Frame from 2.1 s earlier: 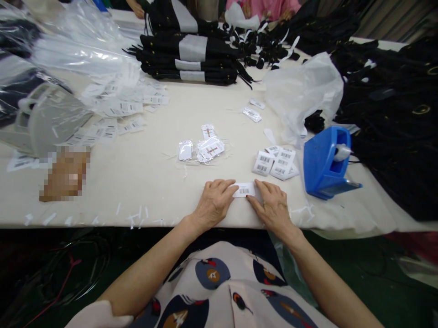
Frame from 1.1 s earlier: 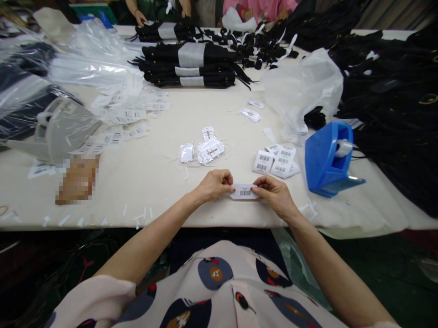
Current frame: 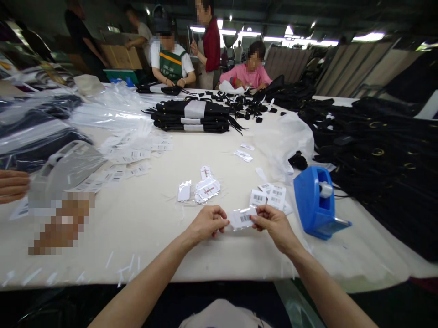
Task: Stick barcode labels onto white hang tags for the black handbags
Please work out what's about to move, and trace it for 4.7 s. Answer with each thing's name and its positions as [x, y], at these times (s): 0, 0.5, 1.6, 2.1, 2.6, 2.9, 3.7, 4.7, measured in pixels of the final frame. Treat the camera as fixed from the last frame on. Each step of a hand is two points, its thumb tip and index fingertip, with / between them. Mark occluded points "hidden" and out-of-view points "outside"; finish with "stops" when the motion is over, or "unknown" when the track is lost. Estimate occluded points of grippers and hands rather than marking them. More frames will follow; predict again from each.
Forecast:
white hang tag with barcode: [242, 219] [246, 152] stops
white hang tag in clear sleeve: hidden hidden [198, 173] [230, 216] [236, 220] [238, 218] [241, 230] [241, 243]
left hand: [230, 221]/[226, 219] [201, 198]/[202, 196] [195, 176]/[198, 178] [230, 221]/[231, 225] [233, 233]/[232, 238] [236, 229]/[237, 226] [232, 237]/[234, 238] [205, 245]/[209, 242]
right hand: [249, 216]/[254, 214] [240, 180]/[240, 179] [230, 217]/[227, 214] [236, 211]/[236, 211] [236, 220]/[237, 222] [238, 222]/[237, 223] [245, 234]/[244, 235] [258, 243]/[248, 242]

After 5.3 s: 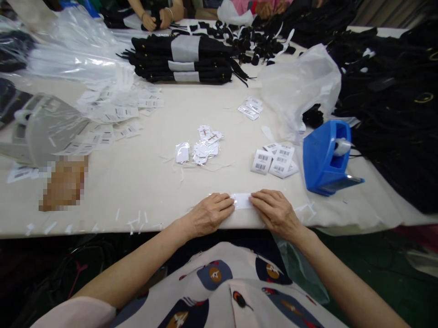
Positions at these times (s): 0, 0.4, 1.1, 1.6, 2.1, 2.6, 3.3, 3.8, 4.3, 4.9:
barcode label backing sheet: [261, 162] [262, 161] [245, 182] [247, 212] [245, 199] [249, 200] [265, 165] [267, 165] [253, 159] [248, 167]
white barcode sticker: hidden hidden hidden hidden hidden hidden hidden [277, 163] [274, 183] [265, 198]
left hand: [226, 214]/[235, 211] [228, 216]/[235, 212] [246, 169]/[250, 163] [248, 213]/[247, 208] [247, 195]/[249, 194] [251, 197]/[251, 200] [262, 168]/[265, 167] [262, 169]/[262, 170] [254, 165]/[253, 153] [265, 186]/[258, 194]
right hand: [258, 208]/[248, 202] [265, 169]/[274, 160] [257, 189]/[255, 176] [258, 192]/[250, 186] [252, 199]/[249, 189] [257, 195]/[252, 196] [292, 165]/[284, 160] [285, 166]/[284, 164] [282, 185]/[289, 179] [273, 198]/[279, 187]

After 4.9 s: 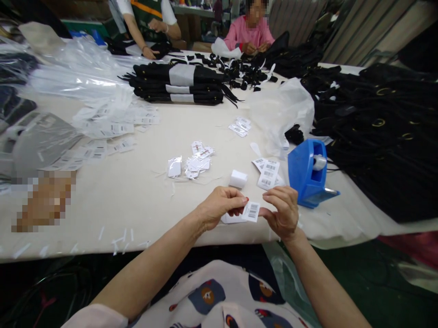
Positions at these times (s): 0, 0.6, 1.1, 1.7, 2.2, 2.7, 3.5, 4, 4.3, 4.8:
white barcode sticker: [252, 211] [247, 216] [245, 214] [245, 202] [238, 200] [244, 205] [236, 215] stops
left hand: [251, 199]/[245, 207] [245, 201]/[242, 208] [244, 201]/[239, 208] [241, 202]/[235, 210] [234, 202]/[229, 208] [226, 207]/[228, 210] [223, 223]/[225, 223] unknown
right hand: [259, 211]/[264, 200] [254, 215]/[258, 199] [252, 212]/[255, 201] [250, 206]/[254, 206] [254, 201]/[253, 197] [249, 200]/[251, 203] [240, 210]/[241, 214] stops

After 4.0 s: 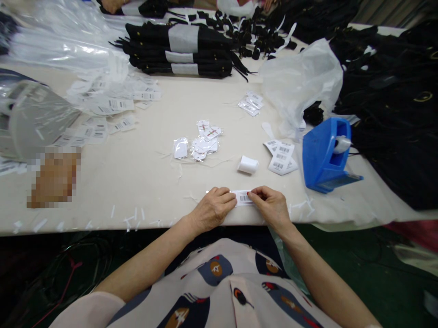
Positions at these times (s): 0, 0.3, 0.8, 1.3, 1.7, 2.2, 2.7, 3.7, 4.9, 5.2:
white hang tag in clear sleeve: [243, 198] [242, 198] [242, 197] [239, 195] [243, 196] [244, 199] [244, 199] [236, 205] [251, 99] [251, 99]
white barcode sticker: [246, 198] [245, 198] [244, 198] [245, 196] [245, 194] [245, 198] [245, 198] [239, 205] hidden hidden
right hand: [250, 193]/[250, 197] [250, 194]/[250, 197] [250, 194]/[250, 196] [243, 209]/[241, 196] [242, 215]/[239, 199] [252, 208]/[248, 197] [251, 202]/[254, 193] [252, 201]/[249, 202] [246, 180]/[243, 169] [248, 176]/[251, 162]

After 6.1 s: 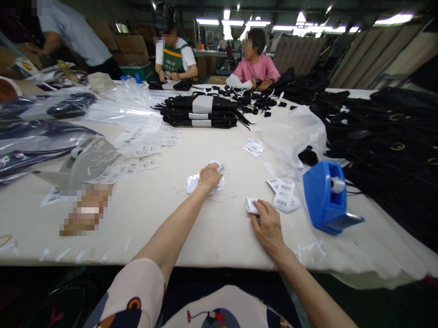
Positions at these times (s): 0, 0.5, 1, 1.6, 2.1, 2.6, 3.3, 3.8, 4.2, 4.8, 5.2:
white hang tag in clear sleeve: [220, 169] [238, 192] [236, 227] [243, 229] [246, 227] [244, 231] [246, 233] stops
barcode label backing sheet: [253, 206] [253, 207] [253, 207] [253, 207] [253, 207] [253, 207] [253, 207] [253, 207] [253, 206] [249, 216] [260, 224]
white barcode sticker: hidden hidden hidden hidden hidden hidden hidden hidden hidden [249, 204] [258, 215]
left hand: [221, 175]/[220, 169] [239, 196]/[236, 194] [228, 206]/[236, 219] [244, 237]/[240, 239] [244, 232]/[244, 229] [242, 229]/[240, 236] [228, 231]/[225, 236] [234, 238]/[234, 239] [235, 233]/[238, 232] [252, 217]/[246, 219] [258, 227]/[259, 225]
right hand: [254, 214]/[253, 202] [246, 217]/[250, 205] [257, 224]/[248, 223] [253, 223]/[252, 223] [243, 230]/[242, 233] [253, 228]/[252, 232] [258, 230]/[260, 237] [261, 226]/[263, 226] [262, 209]/[258, 204] [273, 223]/[271, 210] [262, 225]/[263, 216]

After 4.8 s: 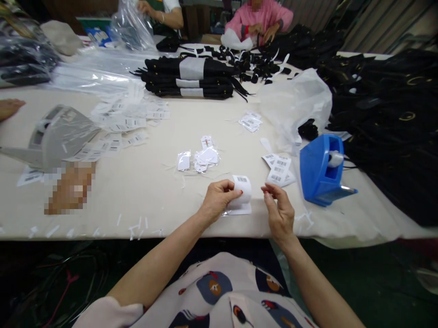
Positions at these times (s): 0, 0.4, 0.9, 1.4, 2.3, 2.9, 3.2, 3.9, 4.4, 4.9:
barcode label backing sheet: [240, 190] [250, 198] [249, 201] [254, 204] [278, 206] stops
white barcode sticker: [242, 179] [250, 190] [249, 192] [255, 190] [274, 209] [256, 230] [260, 211] [246, 206] stops
left hand: [244, 192]/[238, 194] [250, 201]/[251, 199] [251, 203]/[253, 200] [253, 200]/[253, 205] [259, 198]/[260, 203] [263, 219]/[262, 221] [250, 209]/[244, 216] [243, 207]/[235, 212] [241, 212]/[234, 217] [242, 212]/[234, 218]
right hand: [265, 197]/[264, 185] [254, 200]/[256, 191] [255, 198]/[256, 193] [265, 196]/[265, 192] [281, 212]/[287, 201] [260, 225]/[263, 215] [265, 210]/[271, 207] [309, 223]/[311, 214] [299, 230]/[297, 221] [300, 227]/[299, 217]

